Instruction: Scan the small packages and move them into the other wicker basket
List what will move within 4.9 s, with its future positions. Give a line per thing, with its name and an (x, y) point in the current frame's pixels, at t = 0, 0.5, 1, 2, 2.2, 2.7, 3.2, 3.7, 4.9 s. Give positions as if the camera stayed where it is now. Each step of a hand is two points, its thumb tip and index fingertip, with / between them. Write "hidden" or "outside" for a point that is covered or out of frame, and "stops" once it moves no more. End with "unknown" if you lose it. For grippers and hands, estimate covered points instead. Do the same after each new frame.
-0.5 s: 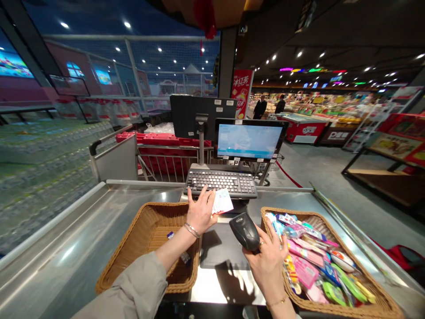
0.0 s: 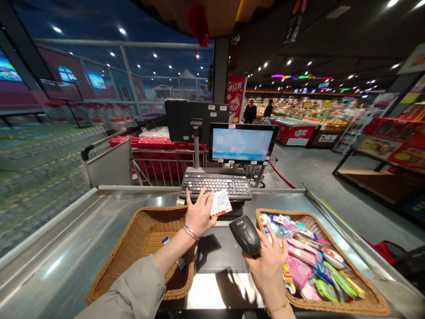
small white and orange packet: (220, 204) (233, 203) (248, 205) (276, 217) (282, 221) (313, 239) stops
black handheld barcode scanner: (244, 235) (263, 236) (287, 241) (341, 265) (356, 274) (360, 277) (295, 242) (246, 234) (215, 236)
left hand: (215, 213)/(216, 192) (229, 212)/(229, 191) (246, 215)/(246, 193) (275, 226)/(277, 203) (280, 230)/(284, 206) (295, 236)/(300, 217) (244, 222)/(248, 206) (200, 231)/(203, 213) (163, 249)/(170, 238)
right hand: (248, 247)/(248, 239) (262, 246)/(267, 241) (280, 250)/(290, 246) (330, 272)/(341, 271) (343, 279)/(356, 282) (346, 281)/(358, 286) (288, 250)/(297, 247) (245, 245)/(250, 240) (214, 246)/(218, 244)

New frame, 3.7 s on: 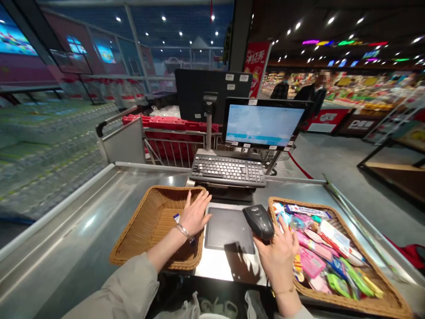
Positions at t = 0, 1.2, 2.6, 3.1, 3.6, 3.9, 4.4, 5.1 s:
slim white and blue package: (183, 227) (183, 227) (183, 227) (182, 223) (182, 219) (181, 213) (184, 207) (208, 198)
black handheld barcode scanner: (258, 222) (224, 220) (225, 223) (232, 221) (236, 217) (233, 216) (232, 216) (240, 220)
left hand: (210, 213)/(213, 196) (173, 224)/(179, 215) (172, 214)/(176, 207) unknown
right hand: (256, 232)/(261, 228) (223, 229)/(227, 227) (223, 232)/(228, 233) (231, 230)/(235, 228) (235, 226)/(239, 223) (232, 223)/(236, 224) (232, 226)/(235, 228) (242, 231)/(244, 229)

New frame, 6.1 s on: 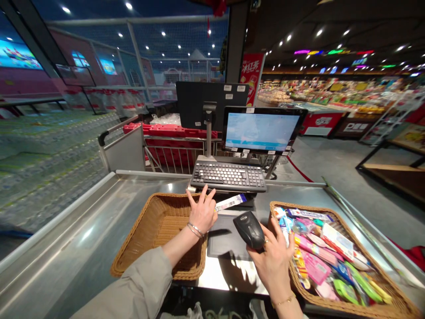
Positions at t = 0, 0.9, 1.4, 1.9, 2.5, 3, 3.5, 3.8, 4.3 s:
slim white and blue package: (230, 202) (238, 202) (257, 204) (283, 216) (321, 241) (325, 250) stops
black handheld barcode scanner: (250, 229) (259, 232) (287, 238) (322, 253) (369, 287) (344, 267) (276, 234) (250, 228) (237, 235)
left hand: (216, 210)/(216, 208) (224, 208)/(224, 207) (244, 208)/(243, 207) (271, 215)/(271, 212) (307, 233)/(308, 229) (301, 227)/(303, 208) (242, 222)/(238, 200) (211, 236)/(208, 213) (205, 257)/(201, 234)
right hand: (251, 241)/(253, 237) (262, 245)/(263, 240) (284, 248)/(289, 249) (314, 261)/(325, 262) (356, 291)/(365, 296) (333, 274)/(344, 276) (273, 244)/(278, 238) (249, 237)/(252, 235) (237, 239)/(241, 242)

